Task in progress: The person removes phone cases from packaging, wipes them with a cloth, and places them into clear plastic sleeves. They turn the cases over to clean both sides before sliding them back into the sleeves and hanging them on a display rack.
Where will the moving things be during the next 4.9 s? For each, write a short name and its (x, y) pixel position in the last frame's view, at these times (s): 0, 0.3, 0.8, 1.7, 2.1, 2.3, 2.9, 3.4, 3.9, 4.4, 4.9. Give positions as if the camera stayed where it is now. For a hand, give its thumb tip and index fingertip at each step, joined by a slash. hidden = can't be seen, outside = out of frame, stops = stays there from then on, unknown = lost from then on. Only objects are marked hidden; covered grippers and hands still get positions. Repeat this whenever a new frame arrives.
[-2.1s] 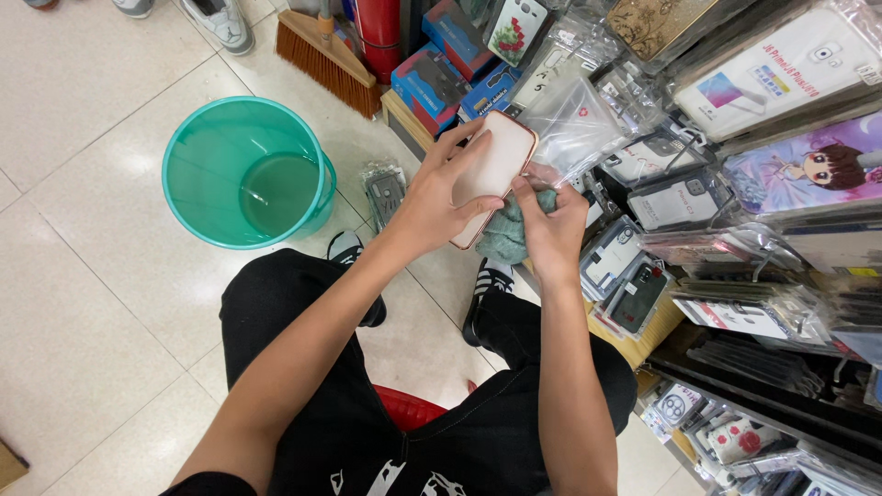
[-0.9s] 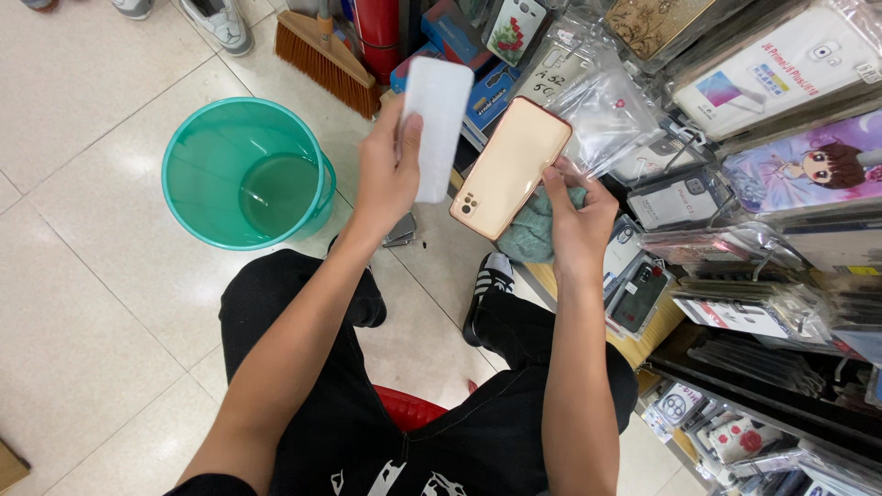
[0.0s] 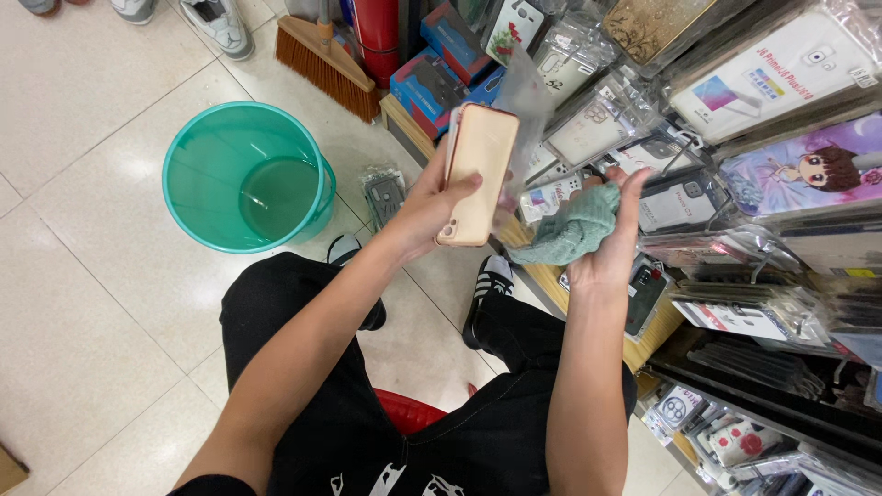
cream phone case with rose-gold trim: (477, 174) (498, 201) (485, 200) (487, 201) (453, 161) (461, 160) (473, 189) (487, 221) (463, 171) (481, 189) (486, 178)
white foam insert: (452, 143) (484, 170) (481, 154) (439, 131) (420, 120) (426, 118) (467, 142) (497, 166) (445, 125) (485, 151) (450, 142)
clear plastic sleeve: (522, 121) (546, 126) (533, 128) (546, 142) (488, 103) (505, 98) (525, 127) (557, 143) (514, 116) (517, 120) (500, 89)
green cleaning cloth: (571, 226) (550, 190) (516, 185) (493, 192) (456, 221) (470, 216) (482, 199) (517, 184) (456, 233) (513, 194) (522, 232)
left hand: (485, 179)/(468, 124) (510, 215)/(503, 149) (479, 173)/(485, 144) (483, 169)/(509, 166) (427, 128)/(475, 136) (432, 132)/(478, 135) (466, 162)/(478, 151) (498, 176)/(519, 209) (444, 138)/(485, 163) (491, 168)/(487, 133) (465, 143)/(464, 113)
right hand: (641, 170)/(604, 170) (584, 180)/(609, 170) (523, 184)/(524, 154) (499, 182)/(490, 158) (450, 226)/(435, 214) (469, 215)/(459, 200) (487, 186)/(481, 161) (524, 168)/(528, 142) (450, 229)/(437, 213) (533, 183)/(519, 146) (513, 180)/(515, 168)

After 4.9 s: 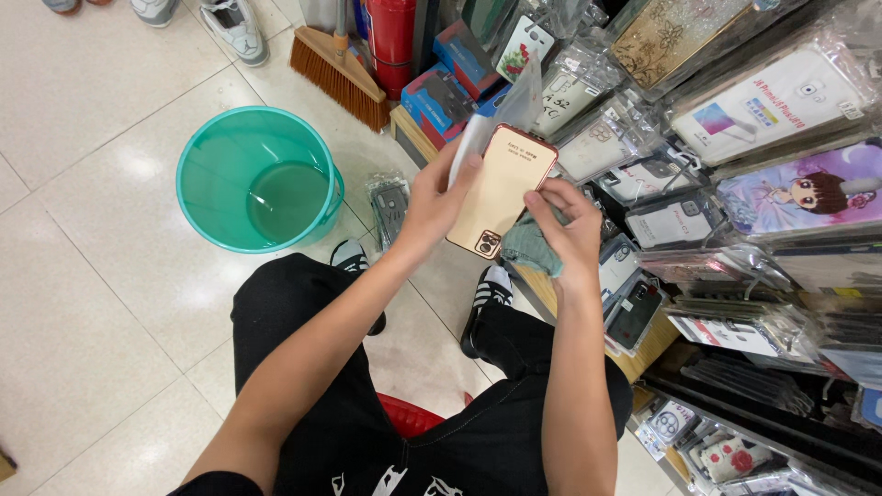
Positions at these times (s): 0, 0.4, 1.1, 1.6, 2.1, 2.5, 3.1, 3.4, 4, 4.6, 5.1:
cream phone case with rose-gold trim: (500, 190) (502, 194) (503, 195) (479, 171) (457, 144) (472, 131) (464, 156) (474, 166) (428, 123) (485, 154) (495, 175)
clear plastic sleeve: (518, 107) hidden hidden (538, 178) (509, 143) (529, 149) (513, 171) (525, 168) (485, 131) (494, 188) (496, 204)
green cleaning cloth: (532, 242) (535, 242) (534, 241) (544, 235) (514, 245) (521, 239) (492, 247) (507, 236) (503, 254) (534, 259) (574, 235)
left hand: (483, 157)/(482, 128) (485, 159)/(502, 173) (514, 195)/(513, 203) (482, 165)/(480, 157) (445, 128)/(463, 146) (486, 172)/(476, 152) (474, 157)/(479, 174) (472, 161)/(475, 183) (439, 131)/(460, 148) (484, 193)/(488, 160) (476, 209)/(501, 148)
right hand: (526, 193)/(527, 182) (529, 189)/(530, 180) (550, 182)/(547, 170) (551, 193)/(568, 186) (523, 206)/(530, 162) (539, 200)/(548, 159) (523, 200)/(520, 178) (541, 193)/(542, 171) (509, 198)/(502, 176) (530, 198)/(529, 183) (615, 180)/(587, 186)

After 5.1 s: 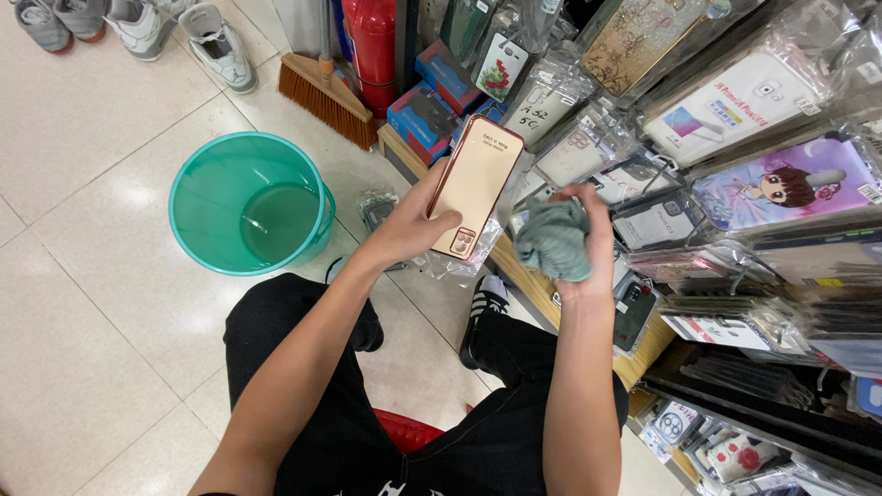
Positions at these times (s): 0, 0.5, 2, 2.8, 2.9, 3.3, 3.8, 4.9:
cream phone case with rose-gold trim: (474, 186) (491, 211) (473, 189) (475, 203) (475, 207) (474, 214) (474, 221) (471, 224)
clear plastic sleeve: (477, 214) (474, 263) (457, 249) (492, 208) (494, 211) (492, 226) (494, 236) (514, 218)
green cleaning cloth: (554, 240) (532, 198) (492, 205) (552, 237) (550, 240) (550, 234) (546, 242) (569, 246)
left hand: (457, 220)/(478, 160) (488, 239)/(506, 178) (456, 174)/(494, 171) (483, 215)/(471, 215) (488, 221)/(472, 219) (487, 231)/(474, 228) (479, 235)/(470, 233) (474, 222)/(462, 235)
right hand: (589, 185)/(564, 191) (525, 205)/(559, 159) (485, 207)/(481, 178) (545, 197)/(555, 169) (545, 199)/(557, 166) (530, 200)/(532, 179) (517, 212)/(517, 210) (587, 189)/(574, 196)

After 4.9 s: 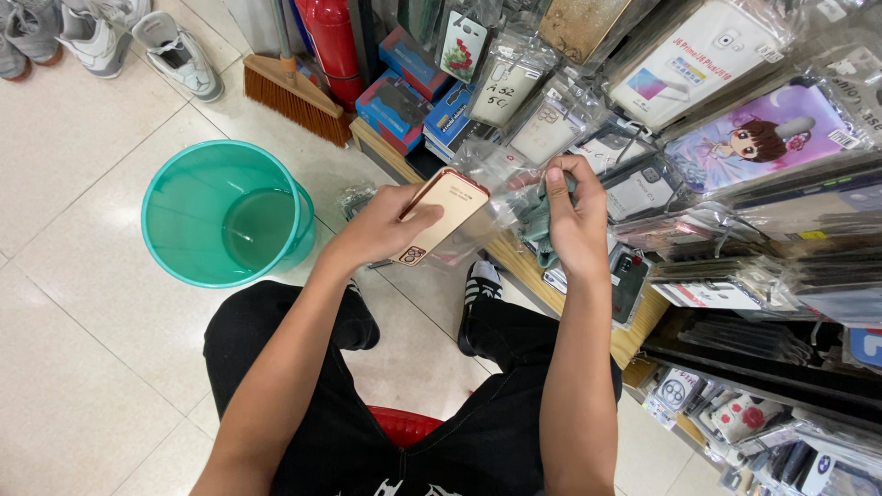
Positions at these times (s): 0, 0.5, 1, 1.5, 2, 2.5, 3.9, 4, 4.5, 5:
cream phone case with rose-gold trim: (438, 215) (389, 167) (373, 145) (394, 170) (401, 174) (427, 193) (448, 234) (441, 235) (437, 238) (443, 248)
white foam insert: hidden hidden (368, 155) (389, 175) (394, 181) (426, 202) (447, 239) (440, 239) (437, 239) (443, 249)
clear plastic sleeve: (481, 204) (465, 200) (428, 235) (427, 241) (438, 254) (439, 253) (447, 238) (443, 235) (439, 232) (444, 242)
green cleaning cloth: (540, 227) (515, 224) (474, 246) (483, 249) (489, 249) (492, 248) (505, 240) (512, 234) (489, 252) (496, 256)
left hand: (441, 212)/(430, 227) (390, 160)/(398, 136) (362, 151)/(314, 110) (389, 167)/(370, 156) (397, 177)/(383, 160) (423, 195)/(415, 169) (443, 225)/(447, 205) (442, 217)/(443, 202) (421, 170)/(428, 173) (431, 185)/(432, 173)
right hand: (553, 167)/(540, 175) (525, 172)/(518, 182) (467, 205)/(464, 208) (479, 199)/(471, 207) (480, 202)/(469, 212) (485, 206)/(471, 213) (495, 202)/(481, 210) (511, 190)/(494, 188) (463, 222)/(463, 220) (468, 220)/(460, 205)

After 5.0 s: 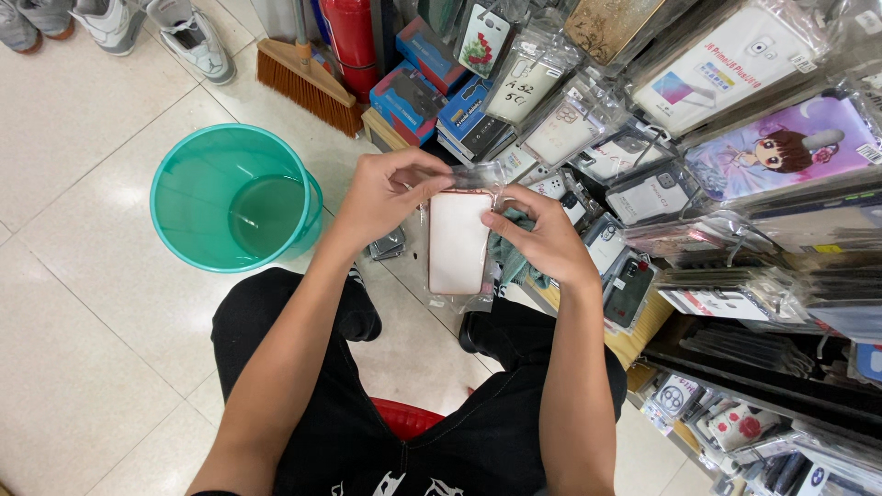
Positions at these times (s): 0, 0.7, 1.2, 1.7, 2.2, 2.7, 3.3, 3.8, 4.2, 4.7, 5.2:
cream phone case with rose-gold trim: (459, 242) (464, 233) (466, 225) (461, 228) (454, 229) (461, 231) (457, 233) (477, 217) (464, 196) (458, 202) (441, 226)
white foam insert: (459, 244) (464, 235) (466, 229) (461, 232) (454, 233) (460, 236) (456, 237) (477, 219) (462, 191) hidden hidden
clear plastic sleeve: (460, 237) (464, 238) (466, 229) (463, 232) (457, 233) (461, 234) (459, 239) (476, 224) (464, 202) (451, 213) (434, 237)
green cleaning cloth: (511, 254) (516, 245) (512, 242) (511, 240) (527, 247) (512, 255) (506, 253) (532, 244) (503, 234) (549, 196) (457, 206)
left hand: (450, 178)/(453, 166) (458, 181)/(465, 180) (455, 194)/(462, 193) (446, 208)/(454, 199) (440, 204)/(441, 207) (454, 212)/(454, 217) (468, 202)/(472, 179) (429, 164)/(444, 123) (491, 209)/(462, 138) (442, 158)/(488, 169) (449, 176)/(460, 146)
right hand: (485, 216)/(478, 200) (495, 200)/(501, 158) (496, 194)/(505, 188) (497, 187)/(502, 183) (514, 202)/(499, 197) (490, 204)/(479, 199) (494, 207)/(483, 201) (527, 187)/(512, 189) (518, 169)/(496, 167) (596, 178)/(597, 141) (461, 191)/(451, 150)

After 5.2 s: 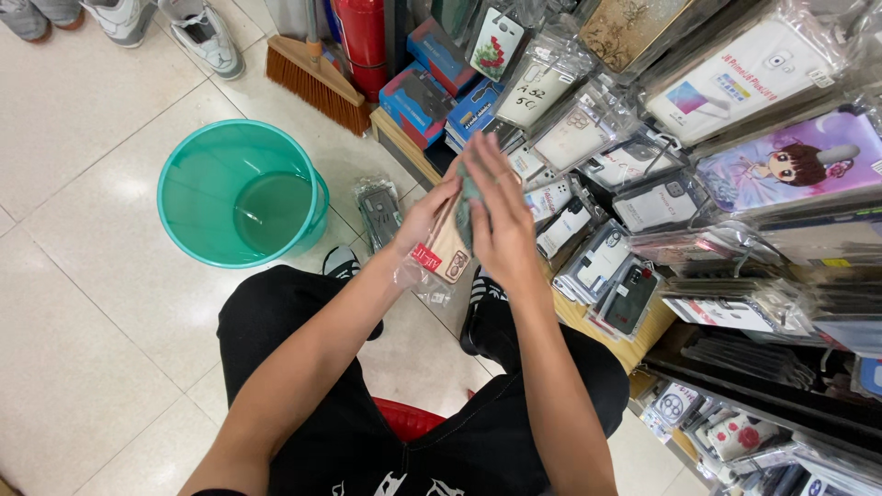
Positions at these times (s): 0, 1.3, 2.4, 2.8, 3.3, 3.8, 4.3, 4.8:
cream phone case with rose-gold trim: (449, 229) (460, 193) (444, 224) (465, 192) (436, 176) (467, 207) (458, 182) (473, 161)
clear plastic sleeve: (442, 240) (448, 207) (435, 237) (455, 203) (431, 185) (460, 217) (454, 186) (468, 165)
green cleaning cloth: (469, 209) (414, 240) (456, 204) (422, 230) (383, 250) (492, 171) (373, 253) (422, 239)
left hand: (460, 179)/(471, 150) (432, 172)/(455, 169) (442, 196)/(458, 174) (451, 184)/(466, 171) (401, 143)/(442, 144) (465, 184)/(480, 150) (424, 154)/(464, 153) (434, 175)/(446, 169)
right hand: (473, 195)/(464, 154) (416, 232)/(400, 205) (462, 191)/(454, 152) (427, 218)/(410, 183) (391, 252)/(366, 223) (503, 164)/(501, 127) (370, 267)/(350, 243) (429, 220)/(412, 196)

